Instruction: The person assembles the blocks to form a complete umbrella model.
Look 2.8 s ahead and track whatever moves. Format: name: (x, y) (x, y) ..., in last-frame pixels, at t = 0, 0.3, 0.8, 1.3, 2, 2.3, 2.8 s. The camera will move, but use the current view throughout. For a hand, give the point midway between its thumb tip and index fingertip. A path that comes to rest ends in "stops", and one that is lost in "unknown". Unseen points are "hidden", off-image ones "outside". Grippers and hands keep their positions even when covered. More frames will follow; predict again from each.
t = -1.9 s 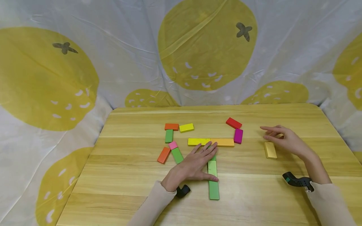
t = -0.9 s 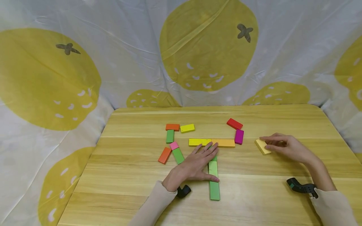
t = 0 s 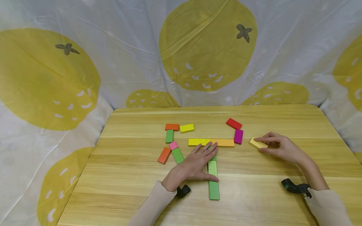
pale yellow block: (259, 144) (258, 142) (258, 141) (256, 135) (233, 118) (221, 115) hidden
right hand: (255, 146) (256, 145) (255, 142) (253, 136) (231, 119) (220, 116) unknown

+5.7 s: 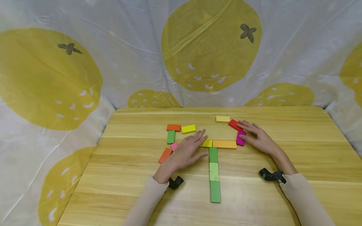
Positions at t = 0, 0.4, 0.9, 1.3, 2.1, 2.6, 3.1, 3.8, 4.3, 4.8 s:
short bright yellow block: (188, 129) (188, 129) (188, 129) (190, 129) (192, 126) (202, 120) (210, 119) stops
left hand: (204, 145) (192, 142) (192, 144) (186, 133) (185, 130) (195, 122) (203, 121) (203, 120) (201, 119) (175, 126)

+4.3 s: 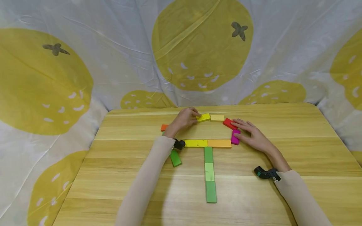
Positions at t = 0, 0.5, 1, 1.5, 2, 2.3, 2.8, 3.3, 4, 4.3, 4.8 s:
red-orange block: (165, 127) (168, 128) (168, 129) (166, 131) (166, 130) (167, 130) (178, 125) (190, 123) stops
left hand: (196, 118) (169, 126) (164, 130) (161, 132) (161, 131) (161, 131) (174, 125) (186, 123) (187, 123) (187, 122) (173, 125)

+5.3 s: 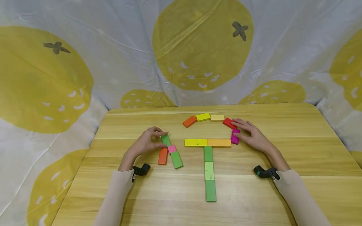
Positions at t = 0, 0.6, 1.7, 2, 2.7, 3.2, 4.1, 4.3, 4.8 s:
green block: (166, 141) (165, 137) (181, 133) stops
left hand: (163, 139) (162, 139) (177, 135) stops

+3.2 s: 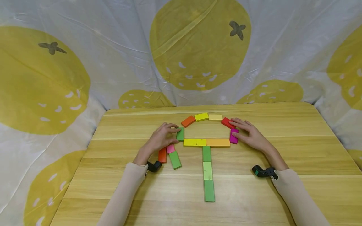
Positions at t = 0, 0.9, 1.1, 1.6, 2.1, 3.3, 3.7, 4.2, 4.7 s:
green block: (175, 159) (175, 159) (175, 159) (175, 159) (175, 159) (175, 159) (175, 159) (175, 162) (179, 171)
left hand: (176, 136) (177, 135) (177, 135) (177, 135) (177, 135) (175, 136) (171, 152) (171, 162) (174, 171)

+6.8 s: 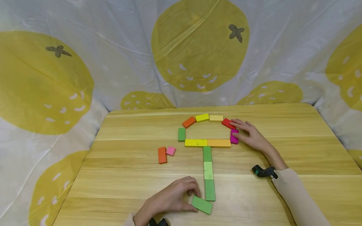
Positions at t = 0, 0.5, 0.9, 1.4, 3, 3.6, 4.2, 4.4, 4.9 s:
red-orange block: (162, 155) (162, 155) (162, 155) (162, 155) (174, 180) (184, 190) stops
left hand: (195, 207) (193, 204) (184, 183) (157, 158) (169, 180) (180, 189) (182, 190) (180, 187) (166, 157)

